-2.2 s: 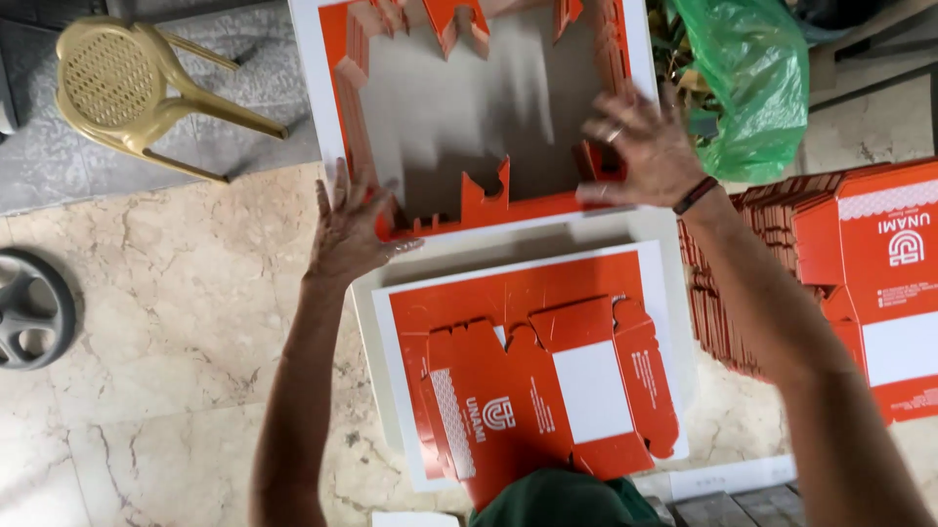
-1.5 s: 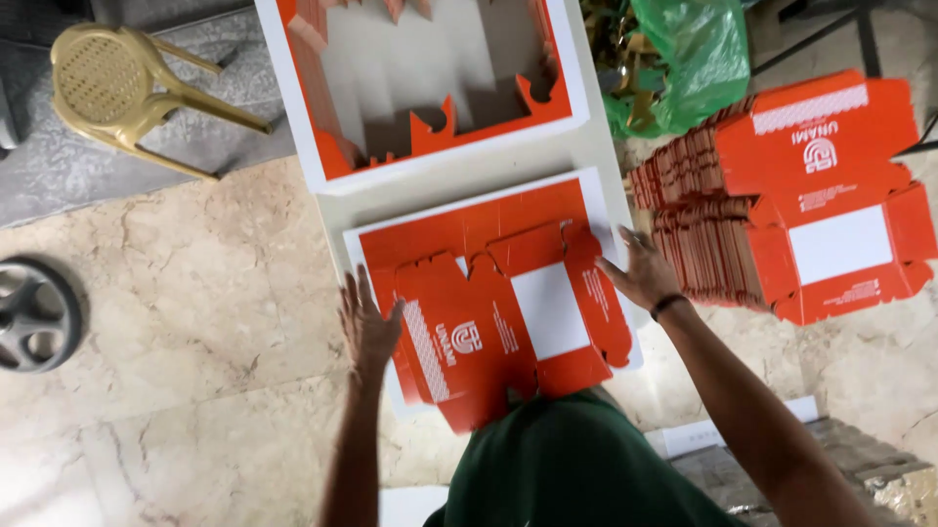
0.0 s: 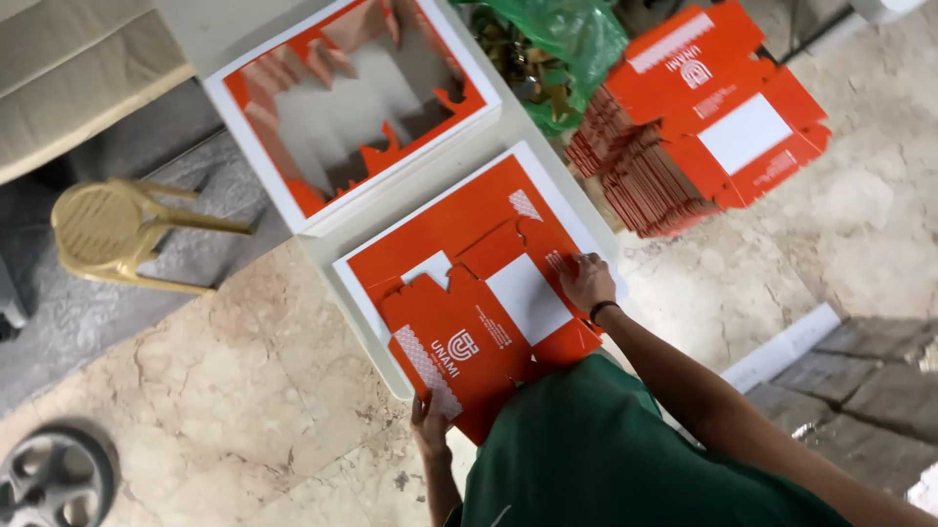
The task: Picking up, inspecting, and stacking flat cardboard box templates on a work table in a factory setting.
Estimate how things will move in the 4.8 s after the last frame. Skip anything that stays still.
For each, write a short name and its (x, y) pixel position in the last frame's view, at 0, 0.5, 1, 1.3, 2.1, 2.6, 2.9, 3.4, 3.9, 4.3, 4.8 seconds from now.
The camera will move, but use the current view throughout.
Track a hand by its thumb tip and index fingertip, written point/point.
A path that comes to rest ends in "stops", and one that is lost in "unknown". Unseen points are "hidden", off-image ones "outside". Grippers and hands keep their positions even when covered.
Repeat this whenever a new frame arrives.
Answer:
orange die-cut box templates: (488, 322) (486, 272) (739, 119) (729, 100) (709, 114) (716, 101) stops
orange die-cut box templates: hidden hidden (476, 270) (476, 270) (476, 270) (476, 270) (479, 270) (476, 275) (474, 279) (468, 287) (470, 293)
left hand: (439, 393)/(425, 383) (404, 332)/(385, 308) (623, 88)/(618, 57) (646, 77)/(617, 31) (635, 88)/(597, 84) (455, 277)/(418, 275) (397, 279)/(353, 265) (371, 274)/(355, 258) (354, 263)/(351, 257) (342, 325)/(350, 316) (418, 386)/(402, 379)
right hand: (563, 273)/(571, 259) (595, 227)/(590, 218) (816, 162)/(803, 181) (815, 148)/(800, 189) (798, 115)/(806, 119) (656, 219)/(641, 244) (609, 280)/(614, 273) (605, 287)/(624, 275) (609, 292)/(626, 279) (601, 292)/(624, 283) (601, 289)/(616, 274)

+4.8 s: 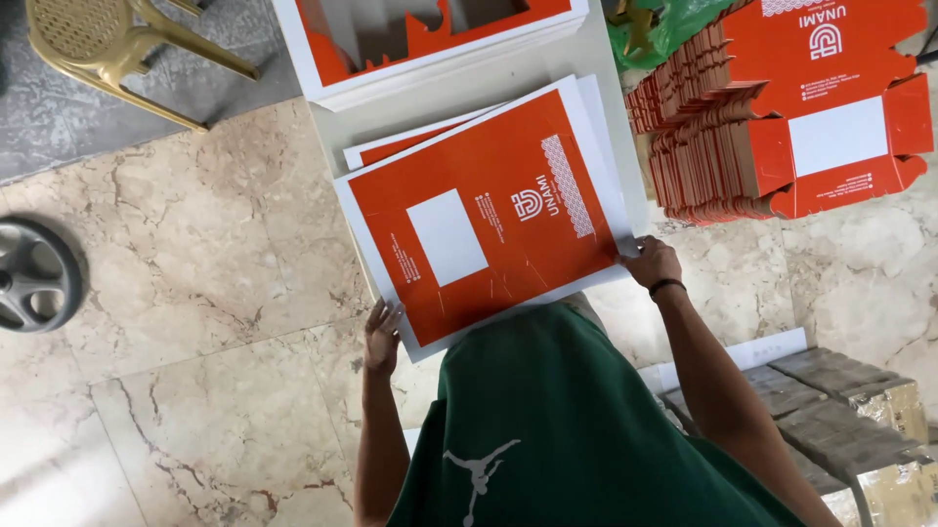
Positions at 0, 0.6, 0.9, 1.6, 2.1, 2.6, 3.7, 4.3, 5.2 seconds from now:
orange die-cut box templates: (484, 220) (501, 245) (507, 242) (492, 234) (497, 237) (499, 234) (498, 232) (520, 236) (521, 232)
left hand: (404, 298)/(389, 284) (441, 357)/(425, 348) (425, 347)/(402, 339) (595, 254)/(546, 203) (572, 252)/(553, 194) (542, 224)/(568, 174) (490, 307)/(548, 275) (524, 295)/(576, 264) (527, 264)/(569, 241)
right hand: (616, 257)/(637, 245) (633, 275)/(652, 265) (615, 274)/(621, 276) (601, 278)/(622, 286) (623, 220)/(617, 230) (565, 127)/(577, 146) (540, 297)/(538, 309) (565, 298)/(579, 321) (565, 297)/(569, 328)

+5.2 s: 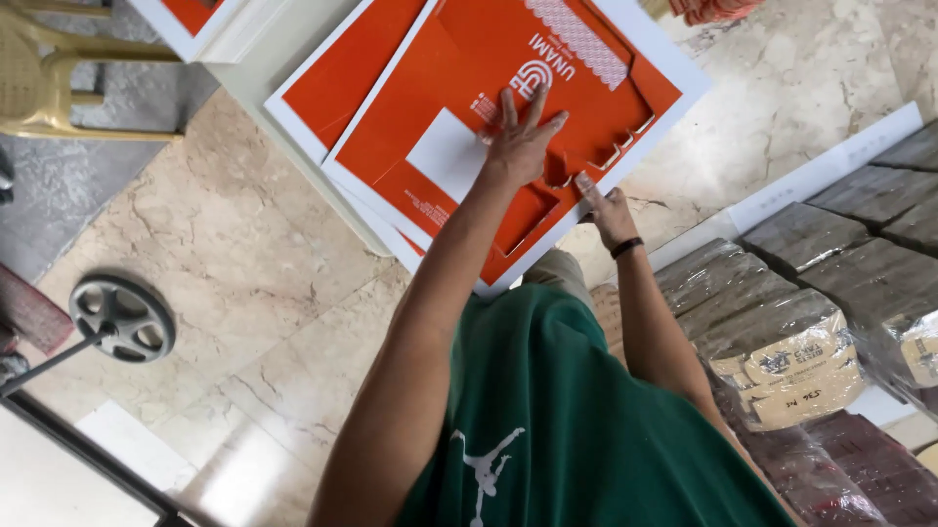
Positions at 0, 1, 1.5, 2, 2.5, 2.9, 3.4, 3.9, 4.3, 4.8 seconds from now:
orange die-cut box templates: (506, 117) (520, 119) (519, 101) (525, 122) (524, 146) (455, 120) (469, 158) (465, 150) stops
left hand: (522, 153)/(564, 106) (464, 228)/(494, 175) (460, 224)/(479, 148) (433, 110)/(402, 73) (421, 190)/(407, 169) (482, 243)/(479, 226) (586, 256)/(583, 241) (613, 161)/(581, 72) (611, 144)/(575, 81) (568, 180)/(564, 108)
right hand: (577, 176)/(594, 209) (500, 249)/(504, 238) (468, 276)/(477, 253) (524, 221)/(548, 235) (577, 251)/(584, 241) (593, 60)/(621, 19) (670, 110)/(656, 134) (587, 76)/(614, 99) (583, 93)/(617, 119) (623, 158)/(622, 175)

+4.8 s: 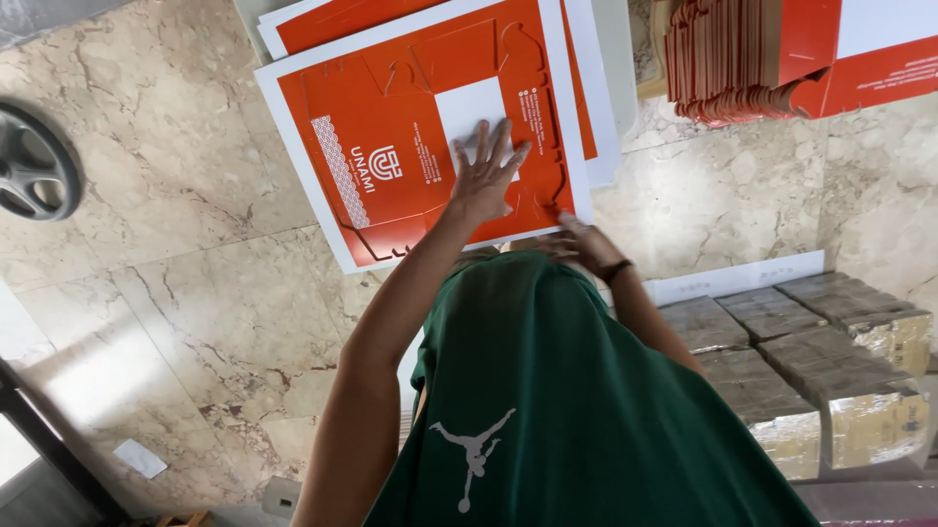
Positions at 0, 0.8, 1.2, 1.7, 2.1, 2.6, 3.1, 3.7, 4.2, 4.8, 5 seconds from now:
left hand: (507, 209)/(525, 145) (514, 206)/(548, 149) (539, 171)/(530, 109) (535, 158)/(519, 79) (471, 207)/(478, 132) (450, 211)/(454, 133) (450, 193)/(461, 134) (453, 195)/(463, 136) (353, 180)/(301, 155) (363, 205)/(339, 211) (352, 210)/(325, 202)
right hand: (554, 210)/(553, 222) (528, 212)/(537, 221) (556, 192)/(548, 199) (528, 192)/(523, 194) (514, 214)/(508, 227) (464, 210)/(471, 221) (467, 200)/(471, 211) (493, 230)/(488, 216) (572, 191)/(587, 193) (557, 102)/(594, 85) (559, 100)/(587, 77)

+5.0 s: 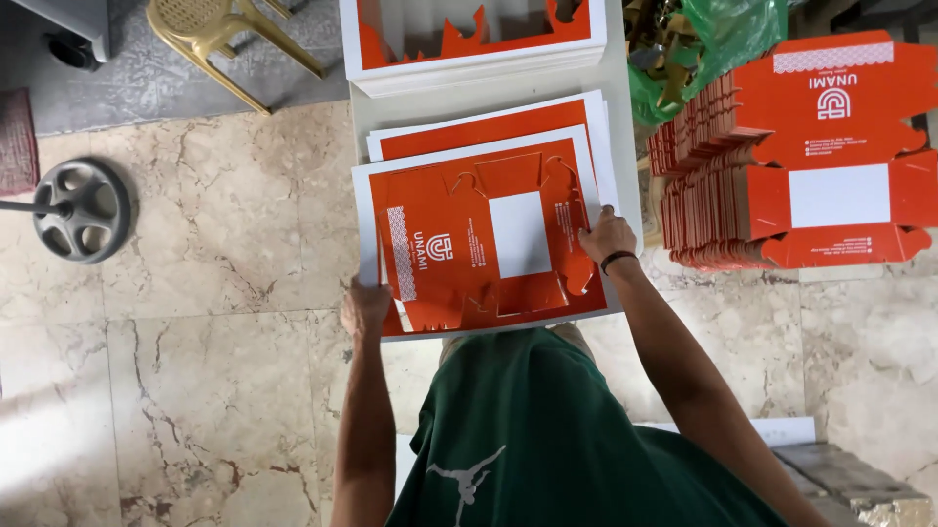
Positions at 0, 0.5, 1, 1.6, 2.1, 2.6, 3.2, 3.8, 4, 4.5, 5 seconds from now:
orange die-cut box templates: (478, 242) (474, 242) (483, 258) (483, 258) (483, 258) (483, 258) (469, 247) (513, 241) (629, 202) (874, 130) (805, 154)
white-edged orange cardboard offcut frames: (481, 234) (475, 226) (461, 86) outside outside outside stops
left hand: (391, 288)/(368, 278) (372, 284)/(342, 271) (345, 139)/(311, 121) (360, 7)/outside (386, 89)/(389, 71) (391, 163)/(351, 128) (401, 267)/(374, 249) (415, 236)/(419, 201) (547, 133)/(564, 105) outside (724, 92)/(718, 65)
right hand: (579, 229)/(602, 217) (583, 224)/(605, 204) (584, 85)/(611, 72) outside (537, 61)/(540, 45) (554, 151)/(566, 117) (565, 239)/(577, 233) (615, 270)/(617, 267) (708, 287)/(705, 289) (866, 265)/(849, 274) (867, 239)/(887, 261)

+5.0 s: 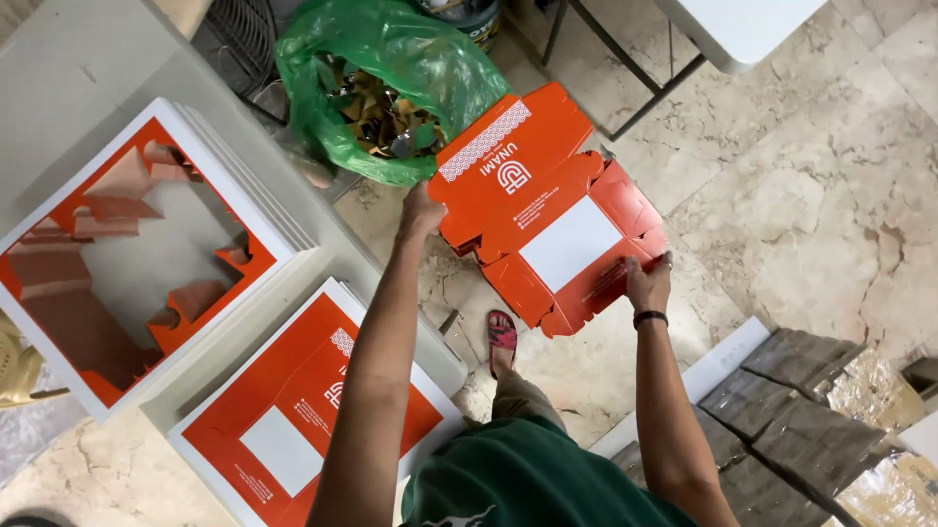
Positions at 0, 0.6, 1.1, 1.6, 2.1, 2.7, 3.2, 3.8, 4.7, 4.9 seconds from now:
orange printed sheets with white borders: (315, 414) (315, 414) (344, 387) (344, 387) (341, 394) (344, 390) (345, 394) (341, 395) (327, 403) (324, 403)
left hand: (442, 207)/(426, 182) (361, 313)/(343, 290) (283, 523)/(245, 518) outside outside outside outside outside outside outside
right hand: (633, 252)/(666, 252) (585, 305)/(581, 304) (455, 406)/(464, 389) (456, 409)/(468, 394) (450, 415)/(464, 399) (451, 412)/(470, 402) (451, 416)/(470, 404) (455, 409)/(474, 398) (442, 417)/(462, 406) (440, 420)/(460, 409)

